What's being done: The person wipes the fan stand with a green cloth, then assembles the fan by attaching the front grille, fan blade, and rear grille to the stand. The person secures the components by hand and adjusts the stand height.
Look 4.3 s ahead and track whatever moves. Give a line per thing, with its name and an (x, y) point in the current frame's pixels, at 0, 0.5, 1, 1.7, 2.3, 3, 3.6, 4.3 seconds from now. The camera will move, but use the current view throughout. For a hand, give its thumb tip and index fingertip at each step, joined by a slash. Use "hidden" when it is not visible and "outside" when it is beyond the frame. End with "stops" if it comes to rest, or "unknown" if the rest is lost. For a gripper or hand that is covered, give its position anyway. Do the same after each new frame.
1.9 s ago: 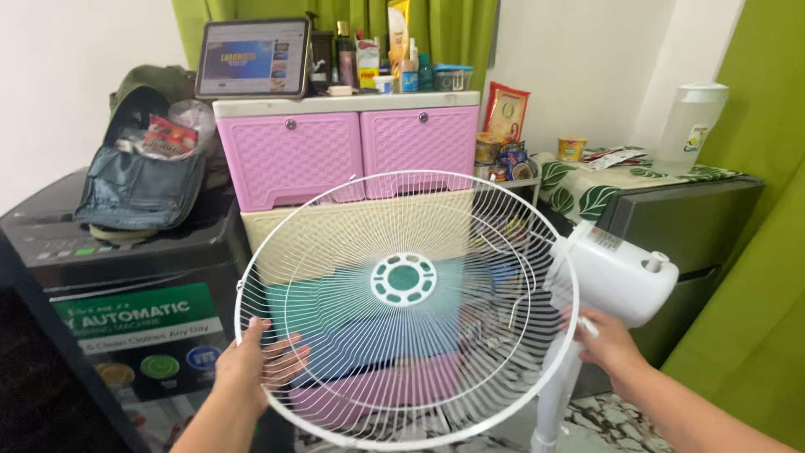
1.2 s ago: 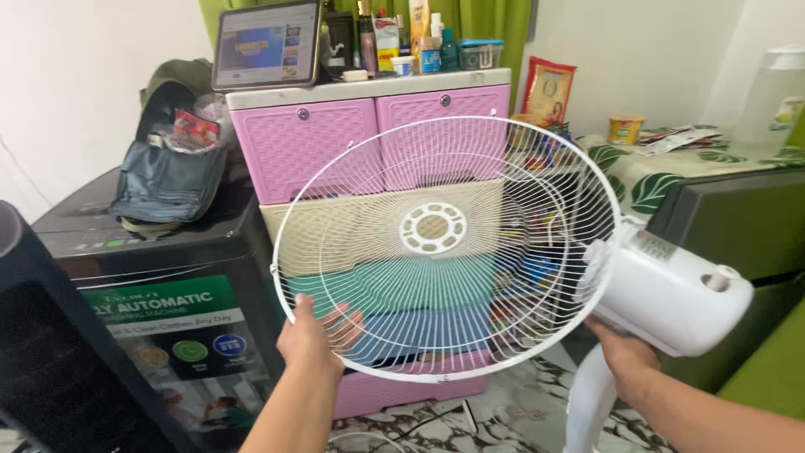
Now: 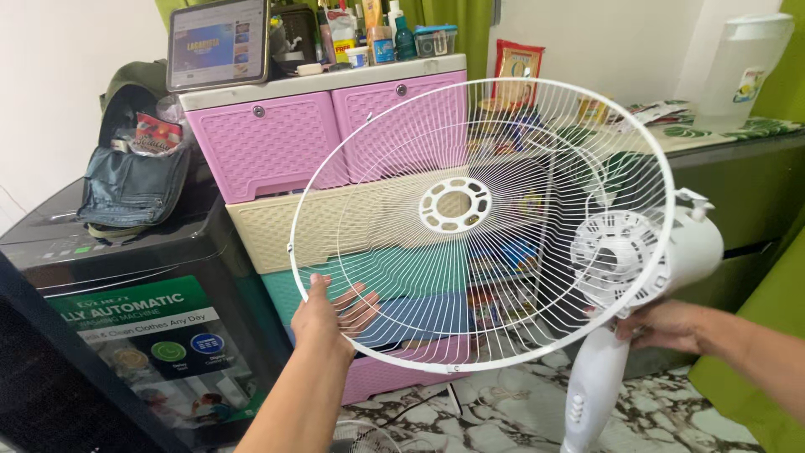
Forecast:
white wire rear fan grille: (460, 214) (510, 213) (522, 211) (590, 215) (589, 217) (513, 226) (425, 237) (412, 323)
white pedestal fan stand with motor: (596, 377) (609, 376) (608, 375) (615, 366) (617, 361) (607, 359) stops
left hand: (313, 280)/(329, 283) (346, 278)/(362, 281) (353, 281)/(371, 281) (394, 270)/(407, 271) (399, 278)/(412, 278) (360, 302)/(374, 303) (297, 307)/(315, 308) outside/(471, 391)
right hand: (620, 335)/(601, 316) (629, 315)/(618, 311) (630, 303)/(617, 297) (651, 293)/(633, 295) (673, 280)/(650, 290) (757, 245)/(728, 245) (592, 236)/(597, 226) (549, 344)/(551, 327)

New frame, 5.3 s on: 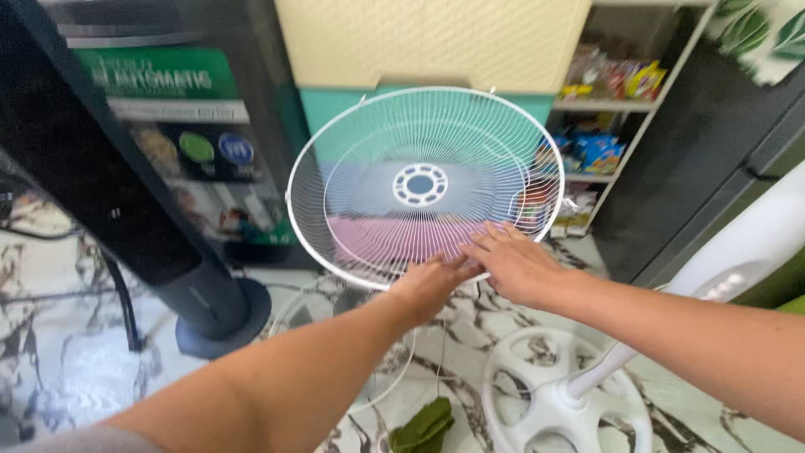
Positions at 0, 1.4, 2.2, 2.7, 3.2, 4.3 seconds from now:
white wire rear fan grille: (421, 186) (438, 336) (528, 394) stops
white pedestal fan stand with motor: (717, 271) (717, 271) (717, 271) (664, 302) (681, 292) (667, 314)
left hand: (436, 303)/(484, 267) (438, 387)/(450, 351) (514, 287)/(519, 261) (677, 279)/(647, 227) (692, 286)/(658, 243) (681, 321)/(660, 273)
right hand: (494, 281)/(464, 245) (458, 392)/(449, 356) (572, 315)/(575, 295) (650, 275)/(717, 262) (643, 276)/(697, 264) (595, 314)/(635, 302)

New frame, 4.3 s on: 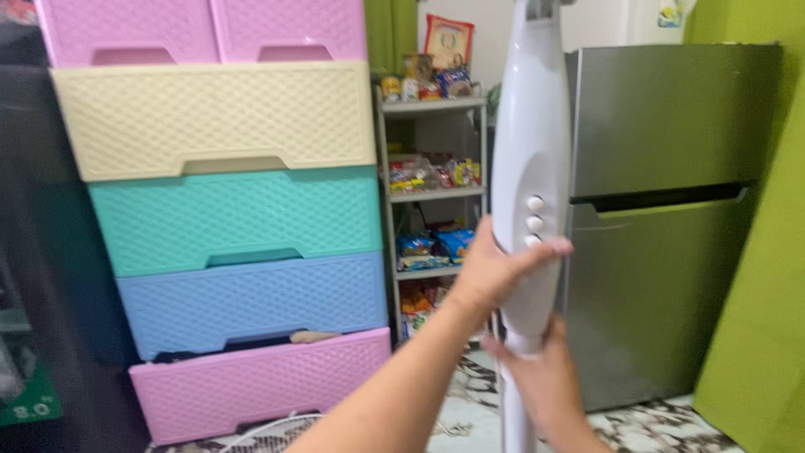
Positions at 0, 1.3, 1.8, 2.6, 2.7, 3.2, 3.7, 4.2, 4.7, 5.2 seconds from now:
white pedestal fan stand with motor: (531, 220) (542, 209) (537, 201) (508, 207) (516, 197) (509, 200) stops
left hand: (563, 241)/(522, 218) (574, 269)/(521, 242) (564, 257)/(512, 234) (545, 251)/(496, 231) (548, 254)/(499, 233) (551, 255)/(506, 233) (550, 254)/(505, 232) (549, 253)/(502, 234) stops
right hand: (485, 331)/(532, 302) (507, 331)/(514, 328) (519, 325)/(530, 304) (478, 338)/(519, 318) (478, 337)/(517, 320) (501, 346)/(493, 330) (531, 337)/(497, 340) (498, 340)/(513, 325) (526, 322)/(508, 317) (500, 325)/(509, 302)

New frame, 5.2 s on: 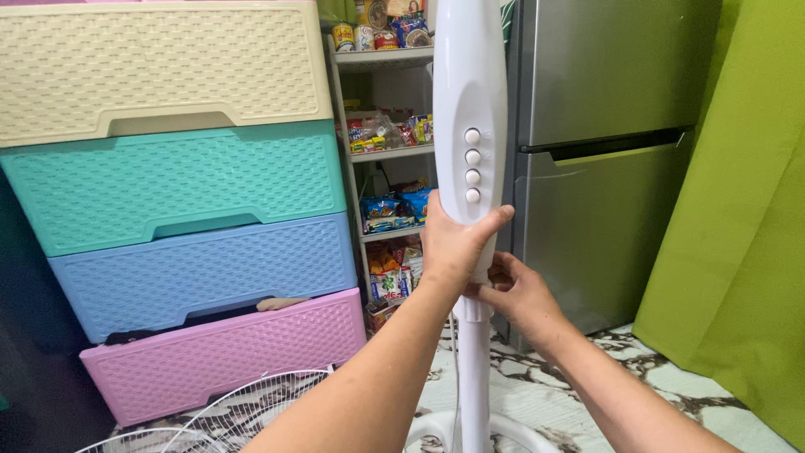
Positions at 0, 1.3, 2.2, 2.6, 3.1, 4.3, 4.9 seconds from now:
white pedestal fan stand with motor: (470, 164) (469, 107) (473, 61) (472, 33) (471, 29) (456, 9) (455, 6)
left hand: (509, 213)/(461, 198) (512, 141)/(461, 128) (517, 103)/(461, 97) (517, 84)/(457, 80) (515, 67)/(455, 60) (502, 31)/(435, 31) (496, 61)/(441, 33)
right hand: (465, 288)/(474, 265) (459, 318)/(453, 293) (440, 288)/(458, 275) (442, 306)/(453, 270) (439, 312)/(450, 278) (455, 299)/(478, 264) (453, 289)/(466, 259)

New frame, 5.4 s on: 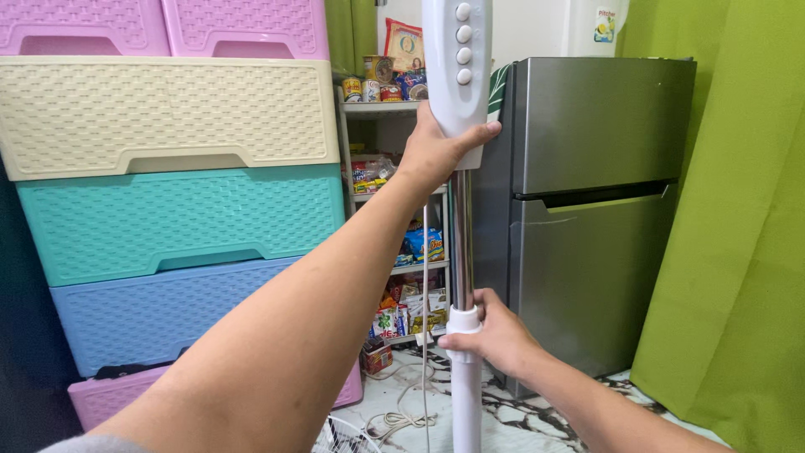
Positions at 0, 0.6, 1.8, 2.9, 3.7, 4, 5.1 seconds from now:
white pedestal fan stand with motor: (458, 78) (464, 78) (462, 77) (470, 113) (529, 333) stops
left hand: (495, 129)/(447, 104) (498, 127)/(450, 102) (497, 122)/(448, 107) (492, 223)/(485, 237) (429, 264)/(431, 271) (334, 334)/(335, 338) outside
right hand: (446, 343)/(469, 303) (452, 343)/(468, 302) (446, 331)/(462, 299) (445, 320)/(447, 323) (460, 279)/(478, 249) (394, 338)/(393, 323) outside

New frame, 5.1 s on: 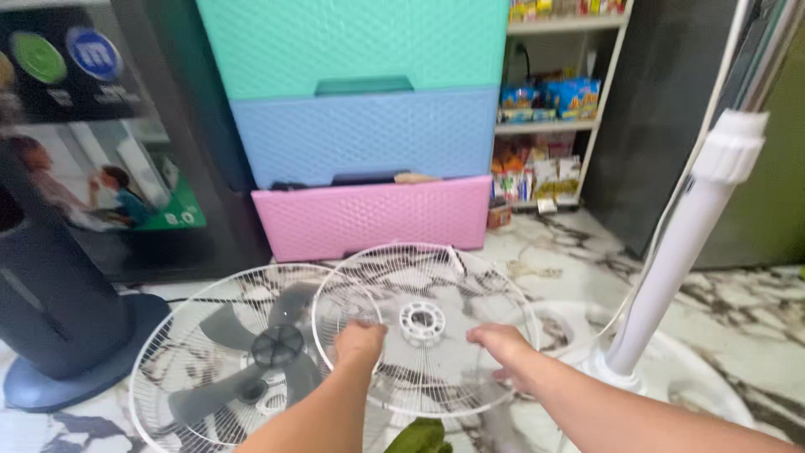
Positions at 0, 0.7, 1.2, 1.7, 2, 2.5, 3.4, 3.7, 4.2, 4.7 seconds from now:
white wire rear fan grille: (423, 325) (427, 315) (420, 256) outside outside hidden hidden hidden hidden hidden
left hand: (384, 333)/(368, 331) (357, 347)/(342, 348) (316, 294)/(317, 298) outside unknown
right hand: (472, 343)/(470, 340) (492, 368)/(528, 347) (524, 337)/(550, 313) outside unknown

